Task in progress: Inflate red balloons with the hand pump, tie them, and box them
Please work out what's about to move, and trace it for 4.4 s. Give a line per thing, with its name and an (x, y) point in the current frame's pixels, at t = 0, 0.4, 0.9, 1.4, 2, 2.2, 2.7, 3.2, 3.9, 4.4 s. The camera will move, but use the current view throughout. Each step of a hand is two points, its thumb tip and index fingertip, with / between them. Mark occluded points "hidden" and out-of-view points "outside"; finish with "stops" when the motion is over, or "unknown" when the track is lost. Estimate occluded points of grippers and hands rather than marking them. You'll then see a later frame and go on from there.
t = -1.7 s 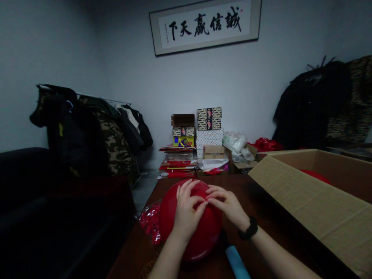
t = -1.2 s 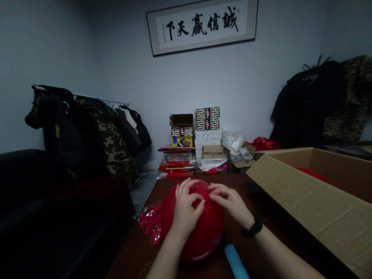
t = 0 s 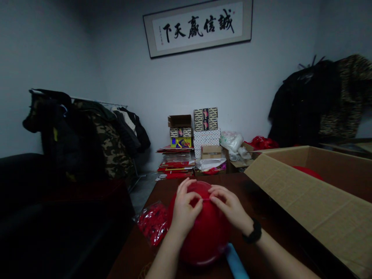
inflated red balloon: (200, 223) (201, 220) (206, 214) (201, 221) (216, 217) (211, 221) (209, 227) (224, 210) (221, 212) (216, 208)
left hand: (200, 199)/(203, 201) (203, 198)/(206, 201) (205, 198)/(208, 200) (210, 201)/(214, 202) (215, 203)/(219, 205) (216, 204)/(220, 204) (212, 198)/(216, 200) (208, 201)/(207, 202) (204, 203)/(211, 203) (204, 206)/(209, 205)
right hand: (212, 198)/(211, 200) (218, 200)/(219, 205) (213, 197)/(212, 196) (226, 194)/(225, 203) (222, 196)/(214, 189) (218, 195)/(214, 190) (212, 203)/(208, 198) (209, 202)/(207, 202) (207, 202)/(206, 204) (205, 207)/(206, 207)

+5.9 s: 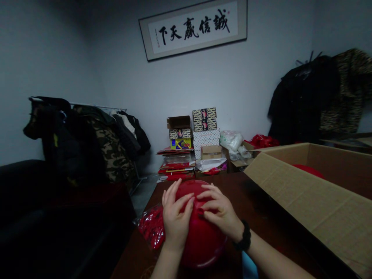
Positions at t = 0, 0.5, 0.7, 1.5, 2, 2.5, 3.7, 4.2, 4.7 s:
inflated red balloon: (196, 224) (203, 228) (220, 207) (205, 236) (205, 234) (219, 237) (214, 233) (210, 229) (217, 232)
left hand: (190, 201)/(194, 196) (203, 217)/(203, 206) (201, 212)/(202, 208) (201, 206)/(207, 207) (205, 206)/(210, 206) (201, 206)/(206, 205) (205, 207)/(209, 209) (212, 209)/(216, 210) (206, 202)/(210, 202)
right hand: (203, 212)/(201, 213) (203, 211)/(200, 213) (203, 212)/(200, 211) (205, 204)/(204, 206) (212, 201)/(211, 205) (219, 191)/(224, 196) (222, 188)/(224, 191) (220, 183)/(218, 191) (212, 208)/(210, 192)

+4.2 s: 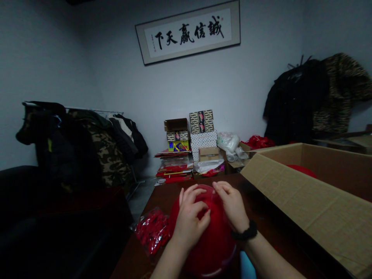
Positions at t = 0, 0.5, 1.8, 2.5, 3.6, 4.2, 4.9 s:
inflated red balloon: (204, 231) (211, 233) (211, 200) (210, 234) (225, 169) (247, 149) (292, 140)
left hand: (206, 211)/(211, 212) (201, 204)/(205, 204) (194, 203)/(197, 205) (200, 208)/(206, 203) (214, 198)/(216, 200) (261, 187)/(266, 189) (321, 185)/(320, 186)
right hand: (215, 185)/(213, 193) (206, 209)/(204, 194) (207, 206)/(204, 204) (209, 205)/(205, 203) (225, 198)/(222, 172) (273, 177)/(273, 151) (342, 170)/(322, 153)

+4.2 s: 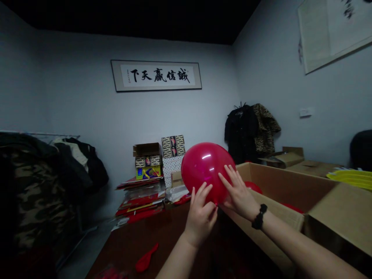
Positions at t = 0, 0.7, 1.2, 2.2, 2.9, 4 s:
inflated red balloon: (208, 174) (237, 163) (251, 167) (273, 179) (268, 181) (268, 181)
left hand: (214, 208)/(217, 210) (251, 199)/(252, 200) (263, 204)/(267, 197) (273, 197)/(268, 182) (257, 209)/(252, 193) outside
right hand: (224, 198)/(219, 176) (260, 185)/(247, 174) (284, 183)/(269, 171) (286, 187)/(278, 172) (261, 197)/(254, 181) outside/(177, 269)

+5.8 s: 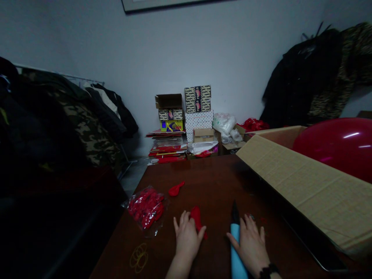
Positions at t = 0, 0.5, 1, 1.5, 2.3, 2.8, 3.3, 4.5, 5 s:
small uninflated red balloon: (196, 219) (200, 217) (202, 219) (198, 212) (205, 215) (207, 214) (210, 199) (196, 193) (192, 193)
blue and black hand pump: (236, 242) (233, 243) (231, 243) (229, 254) (229, 253) (230, 251) (228, 239) (214, 235) (222, 260)
left hand: (201, 226)/(195, 221) (201, 233)/(200, 226) (203, 235)/(204, 232) (187, 205)/(188, 205) (195, 212)/(200, 212) (199, 212)/(202, 211) (202, 198)/(205, 201) (197, 201)/(199, 204) (199, 201)/(199, 204)
right hand: (229, 232)/(240, 219) (223, 245)/(229, 226) (230, 248)/(227, 231) (226, 260)/(219, 239) (225, 261)/(219, 239) (225, 259)/(219, 238) (216, 242)/(217, 227) (218, 253)/(222, 243) unknown

